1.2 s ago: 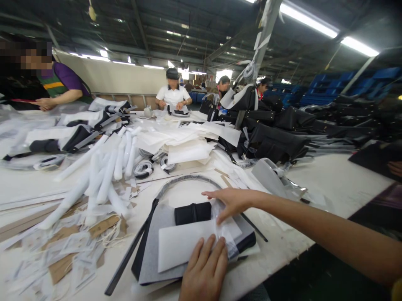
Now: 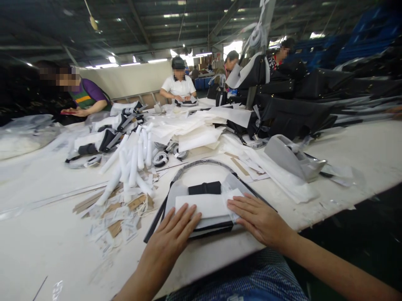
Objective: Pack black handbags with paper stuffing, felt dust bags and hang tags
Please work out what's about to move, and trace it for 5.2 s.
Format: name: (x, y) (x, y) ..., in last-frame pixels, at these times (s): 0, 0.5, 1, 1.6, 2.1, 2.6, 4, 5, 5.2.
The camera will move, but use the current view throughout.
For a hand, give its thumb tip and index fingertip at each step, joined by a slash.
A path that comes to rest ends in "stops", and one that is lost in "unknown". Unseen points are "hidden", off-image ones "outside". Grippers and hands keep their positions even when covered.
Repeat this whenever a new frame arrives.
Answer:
black handbag wrapped in white padding: (206, 207) (209, 205) (202, 197) (197, 190) (193, 185) (195, 180) (205, 186) (213, 199) (215, 202)
translucent white wrapping strip: hidden hidden hidden hidden (264, 234) (227, 235) (208, 234) (192, 174) (191, 160)
left hand: (188, 229)/(201, 214) (181, 228)/(192, 213) (180, 225)/(183, 208) unknown
right hand: (238, 218)/(225, 205) (215, 253)/(213, 252) (214, 268)/(208, 259) (282, 173)/(279, 175) (245, 210)/(246, 208) (205, 220)/(203, 194) (221, 241)/(210, 229) (190, 170)/(192, 170) (187, 167)/(188, 165)

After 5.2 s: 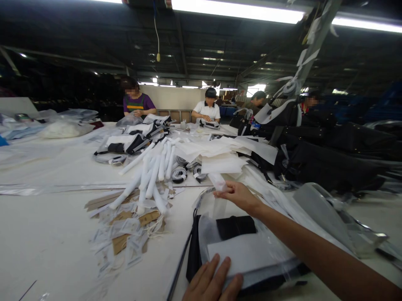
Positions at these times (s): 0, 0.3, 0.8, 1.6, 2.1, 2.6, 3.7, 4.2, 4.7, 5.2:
translucent white wrapping strip: (219, 187) (230, 260) (229, 258) (216, 209) (214, 204) (211, 215) (223, 245) (223, 242) (219, 248) (217, 245)
right hand: (215, 195)/(214, 192) (250, 266)/(225, 247) (223, 241)/(219, 226) (209, 196)/(210, 198) (206, 188)/(208, 190) (209, 206)/(215, 211) (234, 280)/(228, 278) (235, 250)/(229, 250) (218, 233)/(211, 230) (238, 242)/(226, 234)

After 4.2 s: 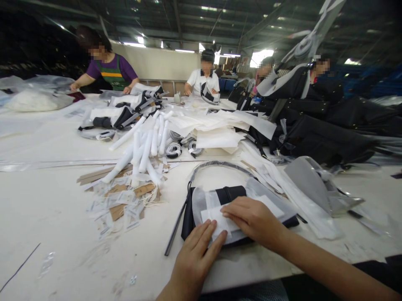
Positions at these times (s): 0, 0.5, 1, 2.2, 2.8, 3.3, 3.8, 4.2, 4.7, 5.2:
black handbag wrapped in white padding: (236, 214) (227, 215) (229, 215) (227, 219) (234, 212) (237, 214) (233, 209) stops
translucent white wrapping strip: (215, 209) (211, 214) (210, 211) hidden (227, 258) (234, 259) (231, 270) (237, 276) (231, 284) (239, 291)
right hand: (226, 215)/(221, 216) (211, 202)/(204, 199) (229, 209)/(218, 203) unknown

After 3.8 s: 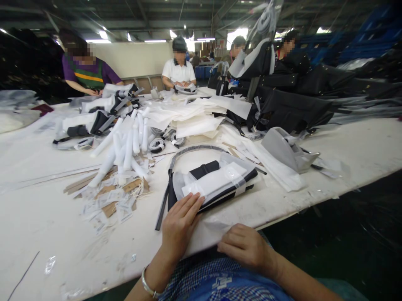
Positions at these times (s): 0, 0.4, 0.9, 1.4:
translucent white wrapping strip: (215, 230) (218, 232) (214, 239) (215, 239)
right hand: (222, 247)/(219, 246) (230, 240)/(225, 227) (225, 259)/(215, 256) (230, 255)/(216, 252)

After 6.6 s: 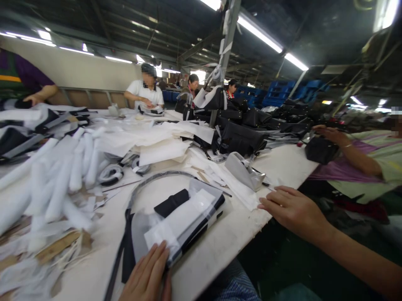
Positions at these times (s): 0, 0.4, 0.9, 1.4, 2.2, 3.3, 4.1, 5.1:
black handbag wrapped in white padding: (176, 224) (173, 225) (165, 230) (163, 232) (163, 232) (167, 226) stops
translucent white wrapping strip: (162, 236) (162, 237) (157, 237) (151, 240) (153, 238) (153, 238) (155, 235) (156, 235)
piece of clear tape: (256, 206) (200, 237) (170, 238) (163, 239) (155, 234) (147, 222) (150, 220) (149, 219)
left hand: (162, 272)/(169, 249) (158, 277)/(168, 250) (159, 280)/(168, 250) (158, 280)/(167, 250) (171, 277)/(172, 255) (167, 278)/(169, 254) (162, 267)/(168, 254) (161, 267)/(169, 253)
right hand: (262, 206)/(262, 204) (202, 237)/(210, 237) (173, 243)/(184, 231) (160, 237)/(166, 226) (155, 231)/(167, 224) (149, 212)/(144, 217) (146, 219)/(147, 217) (146, 218)/(146, 219)

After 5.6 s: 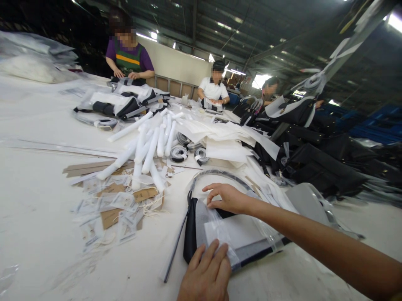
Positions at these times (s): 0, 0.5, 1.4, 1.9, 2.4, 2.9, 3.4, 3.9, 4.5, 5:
black handbag wrapped in white padding: (232, 232) (233, 232) (232, 232) (231, 232) (233, 231) (233, 230) (235, 231) (237, 236) (252, 237) (247, 228)
translucent white wrapping strip: (217, 232) (218, 231) (218, 231) (218, 231) (219, 231) (218, 232) (218, 233) (222, 237) (231, 245) (225, 233)
left hand: (223, 268)/(229, 260) (222, 268)/(229, 260) (222, 268)/(229, 260) (222, 269)/(229, 259) (221, 270)/(230, 259) (219, 272)/(230, 259) (218, 282)/(232, 259) (218, 288)/(233, 260) (209, 265)/(215, 244) (215, 226)/(198, 201)
right hand: (209, 206)/(209, 206) (209, 208)/(209, 210) (215, 201)/(214, 206) (216, 200)/(215, 203) unknown

